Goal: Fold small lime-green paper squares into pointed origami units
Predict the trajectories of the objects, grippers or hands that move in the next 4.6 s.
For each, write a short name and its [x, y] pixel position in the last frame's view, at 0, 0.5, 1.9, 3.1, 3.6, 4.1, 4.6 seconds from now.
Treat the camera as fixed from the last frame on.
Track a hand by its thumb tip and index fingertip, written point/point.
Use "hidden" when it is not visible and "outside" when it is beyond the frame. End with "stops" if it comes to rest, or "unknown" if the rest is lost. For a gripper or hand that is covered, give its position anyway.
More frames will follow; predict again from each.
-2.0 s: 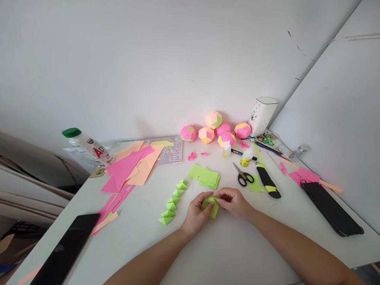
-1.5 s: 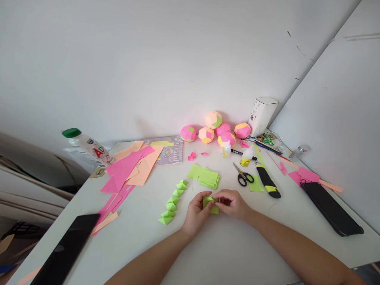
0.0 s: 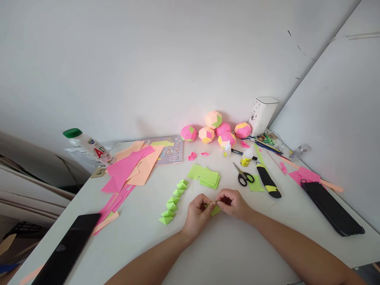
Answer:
small lime-green origami paper: [215, 208] [216, 210] [215, 200] stops
left hand: [216, 201]/[211, 207] [215, 201]/[203, 214] [216, 202]/[213, 196] stops
right hand: [218, 203]/[219, 205] [217, 204]/[221, 206] [218, 196]/[214, 192] [218, 199]/[214, 194] stops

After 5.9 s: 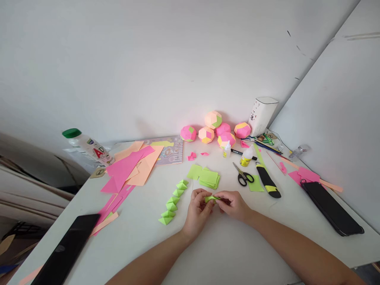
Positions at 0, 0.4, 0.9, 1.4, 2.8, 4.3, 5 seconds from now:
small lime-green origami paper: [211, 199] [211, 200] [212, 200] [213, 201] [214, 204] [214, 207] [213, 207]
left hand: [213, 200]/[212, 196] [215, 200]/[214, 202] [215, 201]/[215, 204] [215, 201]/[215, 205] [215, 202]/[216, 208] [212, 199]/[208, 206] [215, 201]/[213, 207]
right hand: [217, 202]/[212, 200] [217, 202]/[218, 202] [218, 201]/[214, 203] [217, 201]/[218, 203] [216, 203]/[217, 204] [215, 203]/[216, 211] [216, 202]/[220, 211]

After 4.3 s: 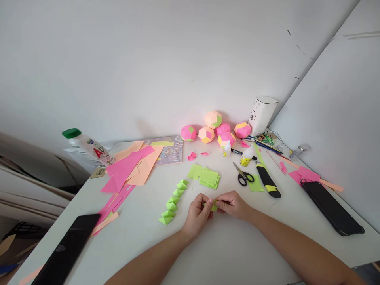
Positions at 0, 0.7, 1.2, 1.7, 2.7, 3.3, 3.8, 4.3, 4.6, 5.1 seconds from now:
left hand: [212, 199]/[208, 206] [215, 201]/[213, 207] [215, 202]/[209, 210] [214, 200]/[208, 215] [215, 201]/[212, 209] [219, 205]/[213, 213] stops
right hand: [215, 202]/[216, 211] [216, 202]/[220, 211] [216, 203]/[222, 211] [217, 203]/[221, 211] [217, 203]/[224, 211] [217, 202]/[221, 210] stops

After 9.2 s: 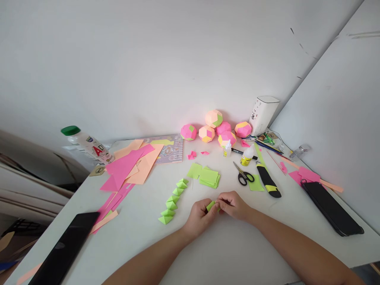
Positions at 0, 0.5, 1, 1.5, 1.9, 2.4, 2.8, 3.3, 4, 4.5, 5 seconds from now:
left hand: [218, 204]/[214, 215] [218, 204]/[213, 216] [218, 204]/[213, 216] [218, 204]/[213, 216] [218, 204]/[213, 216] [218, 204]/[212, 215] [218, 204]/[213, 215] [218, 204]/[213, 215] [216, 201]/[214, 215] stops

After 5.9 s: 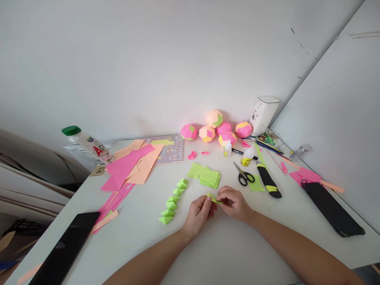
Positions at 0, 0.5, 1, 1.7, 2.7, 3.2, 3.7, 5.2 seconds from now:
left hand: [211, 196]/[215, 209] [212, 197]/[215, 210] [215, 199]/[218, 211] [216, 202]/[219, 207] [215, 201]/[212, 203] [216, 200]/[213, 204] [213, 198]/[210, 201] [211, 204]/[213, 199]

